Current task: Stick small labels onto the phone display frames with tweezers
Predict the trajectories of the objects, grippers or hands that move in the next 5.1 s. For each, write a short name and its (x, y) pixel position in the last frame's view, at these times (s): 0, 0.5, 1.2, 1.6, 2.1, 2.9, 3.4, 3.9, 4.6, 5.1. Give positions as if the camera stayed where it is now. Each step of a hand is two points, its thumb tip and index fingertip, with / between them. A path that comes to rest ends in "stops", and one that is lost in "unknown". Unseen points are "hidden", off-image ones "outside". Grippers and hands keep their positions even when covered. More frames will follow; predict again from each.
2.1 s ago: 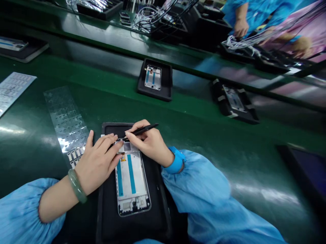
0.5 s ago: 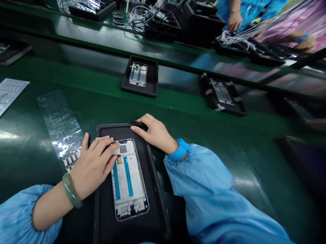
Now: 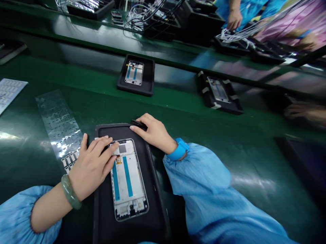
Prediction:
black tweezers: (139, 124) (139, 125) (138, 136) (137, 142) (135, 144) (133, 141) (125, 129) (131, 131) (144, 122) (184, 94)
black tray with phone frame: (130, 186) (130, 185) (130, 185) (130, 185) (130, 185) (130, 185) (130, 185) (130, 185) (130, 181) (152, 93)
left hand: (113, 155)/(119, 145) (113, 155)/(117, 139) (113, 156)/(118, 146) (113, 156)/(118, 145) (114, 156)/(118, 145) (114, 156)/(118, 144) (117, 160)/(117, 146) (115, 160)/(118, 146) (109, 156)/(114, 139) (89, 90)/(87, 78)
right hand: (132, 127)/(135, 125) (132, 127)/(134, 125) (122, 141)/(124, 137) (124, 144)/(123, 142) (122, 145)/(121, 144) (119, 143)/(120, 142) (116, 134)/(117, 134) (120, 136)/(121, 136) (139, 126)/(136, 124) (183, 99)/(183, 102)

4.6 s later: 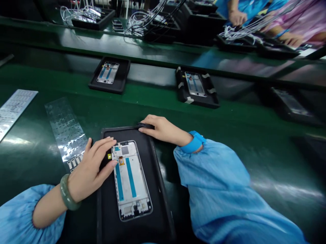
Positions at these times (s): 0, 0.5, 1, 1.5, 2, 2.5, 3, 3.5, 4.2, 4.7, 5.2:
black tweezers: (146, 125) (186, 96) (181, 96) (180, 92) (161, 107) (95, 136) (97, 137) (150, 135) (163, 150) (167, 153) (167, 142)
black tray with phone frame: (133, 185) (154, 96) (150, 89) (147, 88) (135, 89) stops
black tray with phone frame: (110, 75) (110, 75) (105, 75) (111, 118) (140, 187) (146, 194) stops
small label: hidden hidden hidden hidden hidden hidden (85, 158) (126, 148) (137, 150) (138, 156) (139, 150)
left hand: (112, 159)/(117, 142) (93, 97)/(91, 85) (98, 92)/(97, 90) (111, 150)/(112, 146) (147, 236)/(142, 242) (87, 161)/(89, 149) (89, 161)/(90, 148) (109, 186)/(121, 171) (128, 166)/(134, 157) (131, 158)/(134, 158) (131, 164)/(132, 160)
right hand: (141, 130)/(138, 127) (185, 101)/(186, 104) (174, 95)/(180, 100) (175, 93)/(182, 93) (155, 99)/(144, 112) (83, 143)/(91, 141) (85, 143)/(89, 142) (139, 135)/(141, 136) (147, 149)/(155, 150) (149, 153)/(156, 153) (150, 146)/(155, 143)

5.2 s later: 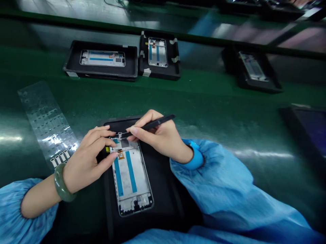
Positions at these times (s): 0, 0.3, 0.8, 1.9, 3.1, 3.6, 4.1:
black tweezers: (150, 125) (140, 121) (139, 122) (144, 124) (142, 126) (142, 127) (140, 131)
left hand: (115, 152)/(116, 148) (114, 153)/(115, 146) (114, 153)/(115, 145) (112, 152)/(121, 143) stops
right hand: (131, 132)/(138, 128) (124, 130)/(131, 124) (124, 130)/(131, 125) (126, 129)/(133, 126) (127, 130)/(126, 128) (125, 132)/(126, 129) (124, 133)/(124, 131)

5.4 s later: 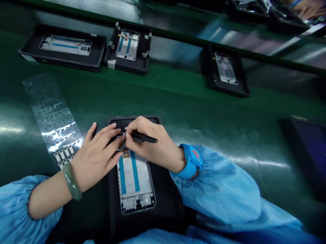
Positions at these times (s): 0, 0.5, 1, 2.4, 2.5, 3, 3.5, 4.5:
black tweezers: (141, 137) (150, 128) (147, 127) (187, 97) (199, 90) (209, 75) (181, 87) (78, 128)
black tray with phone frame: (140, 178) (140, 178) (140, 178) (150, 130) (155, 108) (169, 70) (161, 63) (161, 63)
taped black tray with phone frame: (128, 48) (128, 48) (128, 48) (128, 48) (128, 48) (112, 44) (117, 84) (123, 177)
left hand: (120, 151)/(125, 139) (121, 151)/(126, 139) (122, 153)/(126, 139) (110, 119)/(112, 103) (105, 96)/(104, 81) (99, 67)/(100, 61) (109, 118)/(109, 115) (69, 154)/(72, 141)
right hand: (130, 135)/(129, 134) (134, 129)/(137, 128) (130, 129)/(132, 128) (179, 99)/(177, 95) (189, 90)/(190, 88) (202, 80)/(206, 80) unknown

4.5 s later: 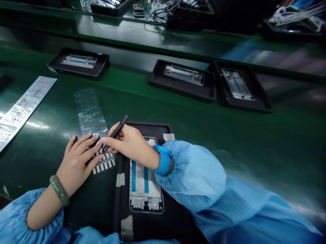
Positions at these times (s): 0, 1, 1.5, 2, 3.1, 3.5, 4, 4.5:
black tweezers: (115, 134) (175, 140) (171, 144) (173, 145) (164, 141) (162, 141) (172, 141) (166, 145)
small label: (101, 152) (143, 144) (138, 146) (141, 151) (142, 150) (142, 150) hidden hidden
left hand: (99, 155)/(103, 144) (131, 164)/(135, 147) (133, 158)/(135, 150) (133, 157)/(134, 155) (133, 163)/(138, 157) (133, 163)/(141, 156) (135, 164)/(140, 152) (135, 164)/(141, 152)
right hand: (101, 141)/(108, 137) (155, 141)/(159, 139) (150, 144)/(154, 142) (151, 147)/(155, 144) (147, 145)/(150, 143) (147, 145)/(150, 144) (153, 143)/(156, 139) (150, 146)/(151, 145)

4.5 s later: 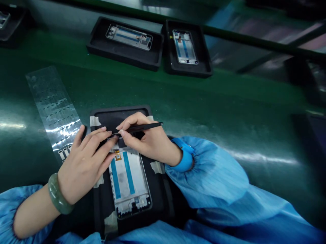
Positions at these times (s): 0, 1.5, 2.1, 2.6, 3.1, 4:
black tweezers: (140, 127) (136, 128) (136, 131) (141, 124) (129, 135) (131, 132)
left hand: (112, 152)/(117, 139) (112, 152)/(117, 140) (116, 160)/(118, 141) (115, 158)/(118, 140) (112, 158)/(114, 140) (112, 158)/(115, 140)
right hand: (123, 132)/(123, 130) (119, 133)/(120, 129) (118, 135)/(119, 130) (123, 129)/(124, 127) (116, 132)/(115, 132) (117, 131)/(116, 132)

